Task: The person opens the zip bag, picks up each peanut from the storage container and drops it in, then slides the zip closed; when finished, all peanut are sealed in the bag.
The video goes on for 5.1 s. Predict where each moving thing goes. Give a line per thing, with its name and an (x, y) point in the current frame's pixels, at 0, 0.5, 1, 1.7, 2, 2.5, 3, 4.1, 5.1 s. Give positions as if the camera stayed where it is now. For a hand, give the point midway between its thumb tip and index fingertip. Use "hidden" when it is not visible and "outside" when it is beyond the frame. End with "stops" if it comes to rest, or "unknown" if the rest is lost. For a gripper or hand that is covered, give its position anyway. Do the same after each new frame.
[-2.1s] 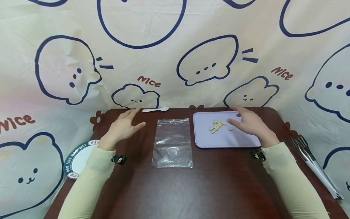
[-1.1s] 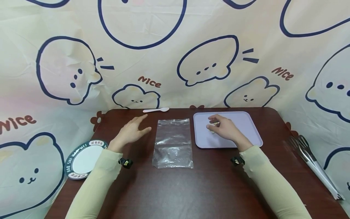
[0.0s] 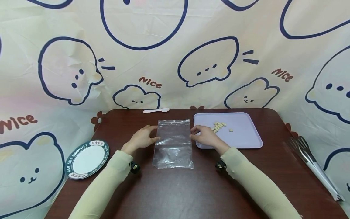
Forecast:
clear plastic zip bag: (173, 144) (173, 144) (173, 144) (174, 145) (174, 146) (174, 147) (169, 147) (166, 148) (169, 143)
left hand: (155, 132) (158, 135) (158, 139) (157, 138) (157, 137) (155, 136) (151, 131) (155, 130) (159, 125)

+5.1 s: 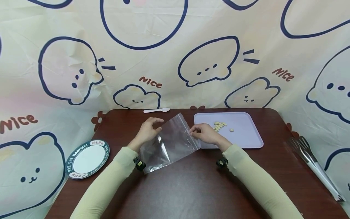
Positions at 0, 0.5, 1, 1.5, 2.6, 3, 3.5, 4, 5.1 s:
left hand: (159, 125) (166, 126) (176, 132) (182, 133) (183, 134) (182, 136) (183, 138) (183, 138) (183, 135)

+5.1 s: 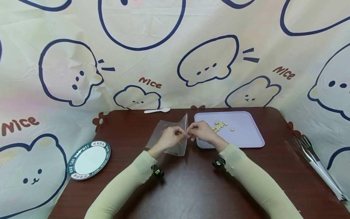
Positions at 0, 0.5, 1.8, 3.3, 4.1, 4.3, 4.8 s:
clear plastic zip bag: (170, 137) (170, 136) (170, 137) (176, 139) (177, 139) (178, 139) (178, 146)
left hand: (182, 135) (182, 136) (182, 137) (172, 135) (171, 134) (173, 133) (181, 131)
right hand: (184, 132) (183, 131) (184, 134) (191, 133) (197, 133) (194, 132) (194, 130)

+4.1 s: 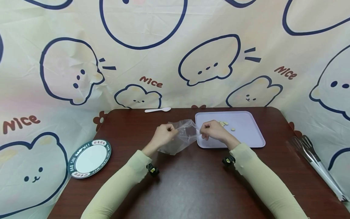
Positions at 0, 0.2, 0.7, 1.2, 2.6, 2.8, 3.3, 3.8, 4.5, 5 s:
clear plastic zip bag: (178, 138) (179, 139) (179, 146) (179, 148) (176, 144) (175, 144) (174, 143) (175, 142) (175, 142) (174, 144)
left hand: (172, 133) (174, 133) (182, 130) (176, 132) (179, 134) (179, 133) (183, 136) stops
right hand: (197, 132) (195, 132) (194, 130) (197, 130) (190, 132) (188, 133) (187, 137) (190, 135) (191, 132) (186, 135)

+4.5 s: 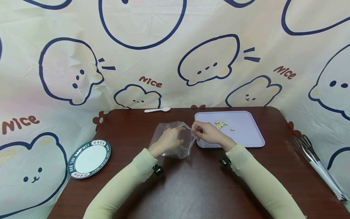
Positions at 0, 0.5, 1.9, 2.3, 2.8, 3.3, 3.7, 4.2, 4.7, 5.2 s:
clear plastic zip bag: (175, 142) (173, 144) (175, 145) (176, 146) (176, 145) (175, 146) (175, 145) (173, 142) (174, 137) (176, 134)
left hand: (181, 135) (181, 136) (176, 138) (174, 138) (178, 133) (179, 131) (178, 132) (182, 133) (177, 131) (181, 126)
right hand: (191, 132) (186, 135) (185, 135) (189, 132) (188, 131) (185, 132) (185, 130) (191, 124) (191, 127) (189, 128)

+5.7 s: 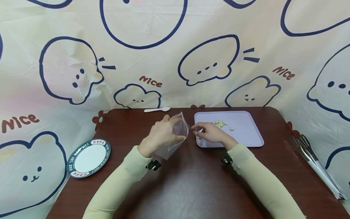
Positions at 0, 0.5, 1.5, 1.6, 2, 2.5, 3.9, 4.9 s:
clear plastic zip bag: (173, 137) (173, 140) (175, 146) (175, 146) (174, 143) (175, 144) (173, 145) (173, 146)
pale peanut: hidden hidden hidden hidden hidden hidden (215, 129) (194, 126)
left hand: (180, 128) (179, 131) (182, 137) (183, 136) (183, 135) (183, 133) stops
right hand: (189, 131) (189, 130) (191, 128) (191, 129) (190, 129) (198, 123) (212, 133) (192, 128)

